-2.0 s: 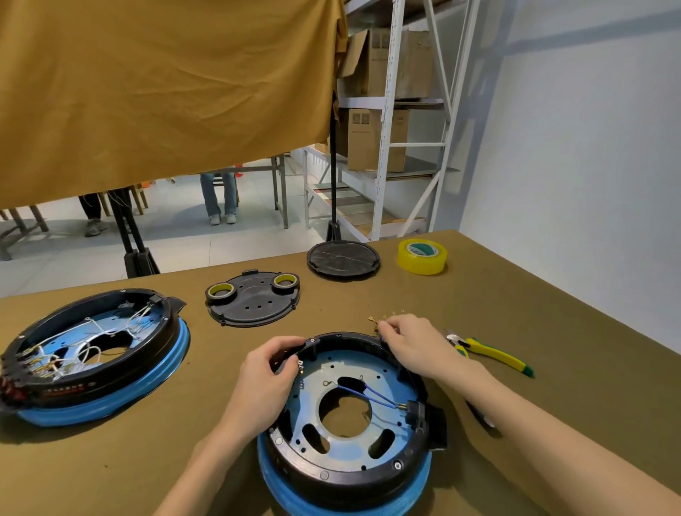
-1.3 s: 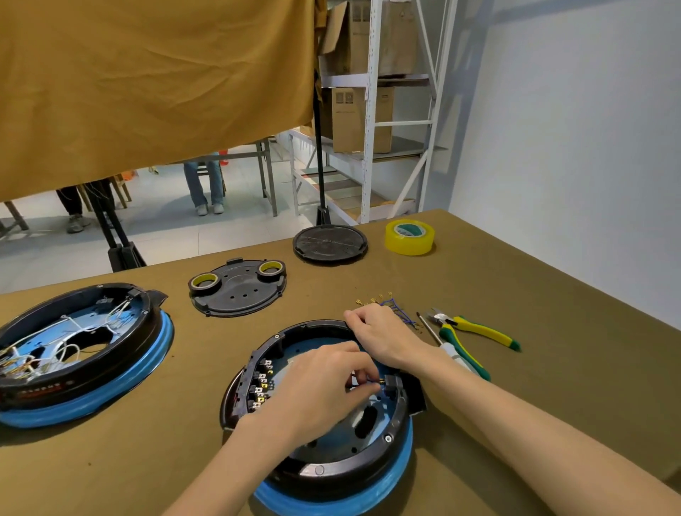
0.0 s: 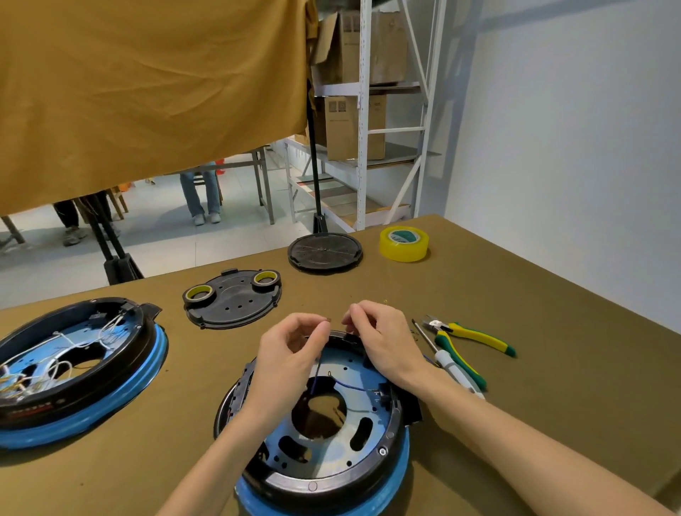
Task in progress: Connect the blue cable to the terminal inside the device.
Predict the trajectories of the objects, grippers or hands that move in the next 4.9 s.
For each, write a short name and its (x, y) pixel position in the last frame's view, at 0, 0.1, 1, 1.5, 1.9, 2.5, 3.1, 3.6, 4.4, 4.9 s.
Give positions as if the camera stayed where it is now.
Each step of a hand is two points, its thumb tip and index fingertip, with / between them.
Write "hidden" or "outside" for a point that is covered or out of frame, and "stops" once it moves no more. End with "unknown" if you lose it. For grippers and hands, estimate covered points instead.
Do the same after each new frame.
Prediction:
short blue wire: (317, 370) (328, 358) (381, 326) (380, 328) (380, 315) hidden hidden hidden hidden hidden
short blue wire: (354, 387) (354, 387) (359, 390) (360, 391) (360, 390) (360, 388) (368, 390) (368, 391) (367, 392) (338, 331)
left hand: (325, 324)/(330, 325) (315, 319)/(319, 320) (356, 378)/(359, 375) (357, 381)/(359, 377) (357, 381)/(358, 378) (359, 380)/(362, 379) (373, 387)/(372, 391) (372, 387)/(370, 392) (366, 386)/(367, 393) (331, 327)/(338, 326)
right hand: (353, 304)/(342, 327) (347, 308)/(336, 332) (380, 303)/(378, 308) (372, 329)/(382, 334) (373, 308)/(378, 313) (378, 297)/(372, 303) (368, 322)/(358, 342) (370, 320)/(361, 337) (371, 320)/(360, 336) (347, 324)/(334, 329)

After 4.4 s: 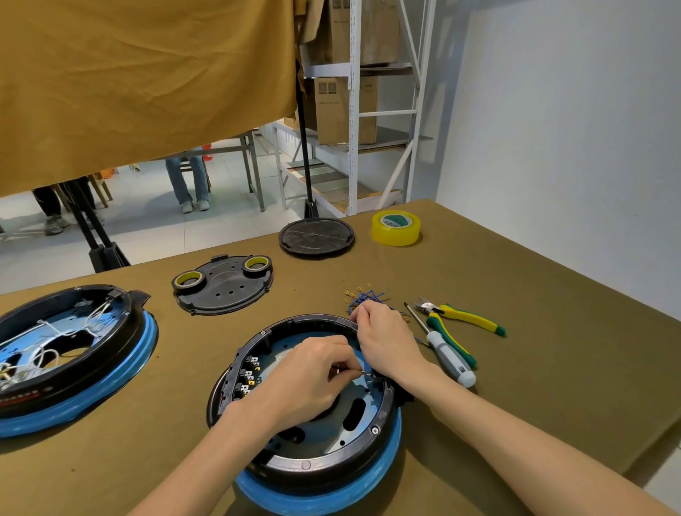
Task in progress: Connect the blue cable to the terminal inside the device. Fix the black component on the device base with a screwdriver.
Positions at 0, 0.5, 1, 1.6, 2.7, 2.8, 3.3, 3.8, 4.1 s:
round black and blue device base: (310, 412) (311, 411) (311, 411) (313, 409) (309, 420) (308, 424) (302, 410) (311, 395) (312, 395)
short blue wire: (361, 372) (332, 312) (317, 310) (358, 307) hidden hidden hidden hidden hidden
left hand: (360, 367)/(360, 373) (324, 310)/(331, 308) (307, 302)/(319, 296) (285, 337)/(292, 315) (234, 408)/(247, 418) (232, 407)/(245, 418) (289, 423)/(276, 431) (352, 422)/(346, 386) (353, 419)/(347, 386)
right hand: (364, 303)/(353, 319) (340, 307)/(327, 312) (322, 316)/(318, 322) (359, 294)/(359, 304) (314, 321)/(318, 303) (306, 347)/(310, 338) (322, 418)/(338, 396) (435, 348)/(444, 327) (442, 330)/(440, 329)

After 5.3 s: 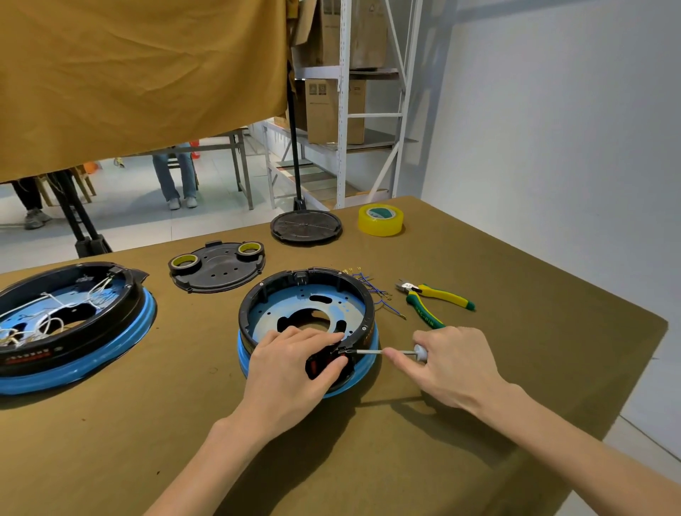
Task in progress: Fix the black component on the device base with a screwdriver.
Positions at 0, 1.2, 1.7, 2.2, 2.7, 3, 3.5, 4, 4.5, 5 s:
gray-handled screwdriver: (415, 352) (419, 357) (414, 358) (421, 357) (429, 349) (427, 344) (429, 346) (417, 313) (413, 307) (409, 300)
left hand: (345, 353)/(341, 330) (343, 357)/(340, 330) (338, 353)/(337, 329) (338, 357)/(342, 331) (338, 353)/(342, 330) (338, 352)/(342, 328) (336, 353)/(336, 330) (333, 349)/(333, 331) stops
right hand: (387, 347)/(437, 365) (362, 337)/(368, 351) (357, 349)/(358, 359) (361, 357)/(352, 355) (356, 358)/(364, 356) (355, 355)/(361, 358) (351, 353)/(366, 355) (351, 347)/(367, 342) (345, 349)/(329, 313) (344, 345)/(336, 337)

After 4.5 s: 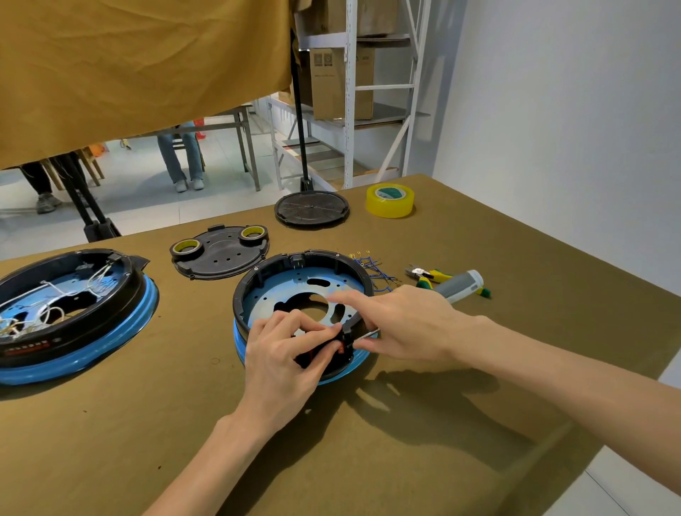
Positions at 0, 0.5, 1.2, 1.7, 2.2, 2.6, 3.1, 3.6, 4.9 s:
gray-handled screwdriver: (426, 302) (420, 294) (414, 284) (411, 284) (405, 302) (402, 296) (400, 339) (422, 357) (406, 360)
left hand: (335, 340)/(336, 321) (334, 342)/(336, 325) (336, 343)/(338, 330) (334, 343)/(337, 330) (329, 341)/(332, 331) (325, 340)/(330, 331) (323, 347)/(328, 332) (326, 347)/(329, 330) (320, 342)/(328, 330)
right hand: (351, 341)/(334, 303) (350, 338)/(341, 328) (346, 341)/(340, 330) (344, 341)/(339, 330) (347, 343)/(337, 322) (344, 342)/(339, 321) (368, 337)/(360, 329) (374, 345)/(372, 352) (369, 344)/(375, 346)

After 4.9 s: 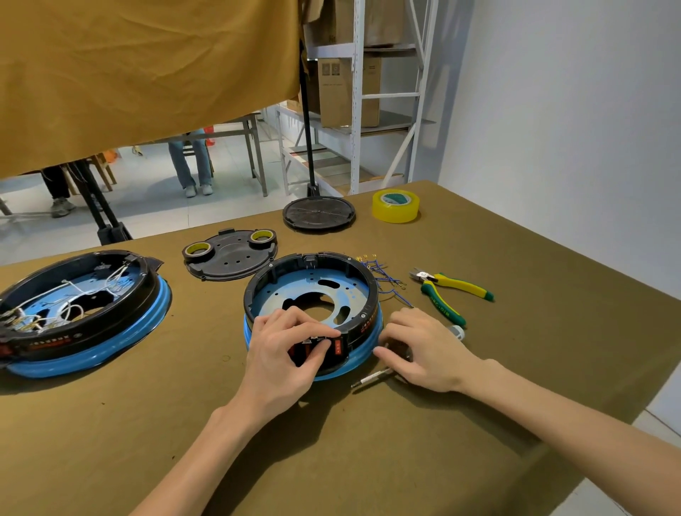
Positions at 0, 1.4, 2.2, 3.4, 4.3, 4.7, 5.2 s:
round black and blue device base: (313, 316) (308, 313) (306, 316) (297, 320) stops
gray-handled screwdriver: (410, 360) (415, 357) (419, 352) (414, 341) (403, 290) (404, 293) (395, 294)
black and red rocker switch: (338, 346) (385, 309) (387, 301) stops
left hand: (326, 340)/(335, 329) (324, 344)/(331, 318) (323, 349)/(326, 321) (311, 352)/(317, 322) stops
right hand: (374, 343)/(380, 345) (384, 310)/(387, 303) (394, 358)/(386, 355) (352, 342)/(376, 350) (338, 325)/(373, 316) (340, 326)/(373, 315) (329, 334)/(368, 314)

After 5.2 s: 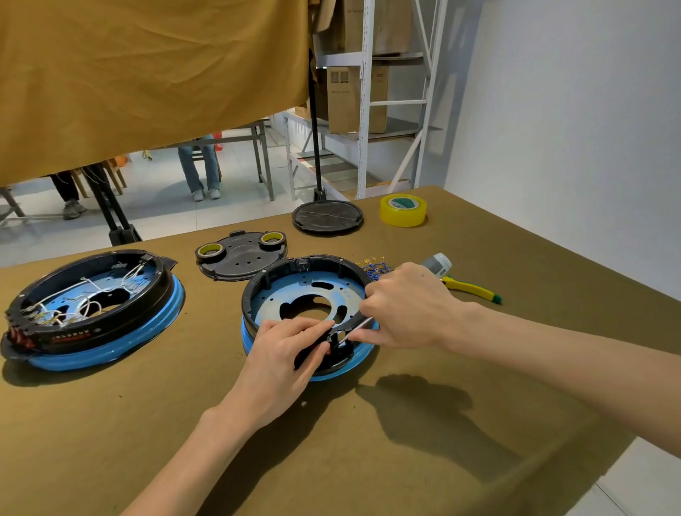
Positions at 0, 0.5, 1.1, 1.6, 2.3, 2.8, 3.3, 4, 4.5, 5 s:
gray-handled screwdriver: (404, 295) (399, 292) (393, 289) (390, 298) (385, 313) (387, 324) (383, 328) (410, 337) stops
black and red rocker switch: (325, 347) (325, 347) (325, 347) (325, 347) (325, 347) (325, 347) (325, 347) (325, 347) (319, 347) (352, 323)
left hand: (325, 345)/(332, 320) (325, 341)/(330, 316) (323, 342)/(331, 314) (321, 339)/(329, 315) (321, 339)/(329, 318) (320, 338)/(330, 317) (321, 338)/(329, 319) (315, 341)/(327, 315) (301, 349)/(323, 323) (301, 349)/(323, 322)
right hand: (341, 331)/(378, 314) (346, 326)/(356, 308) (348, 330)/(345, 307) (348, 328)/(343, 309) (346, 331)/(342, 307) (347, 333)/(342, 305) (349, 334)/(344, 304) (383, 342)/(374, 314) (309, 346)/(333, 352) (345, 331)/(362, 341)

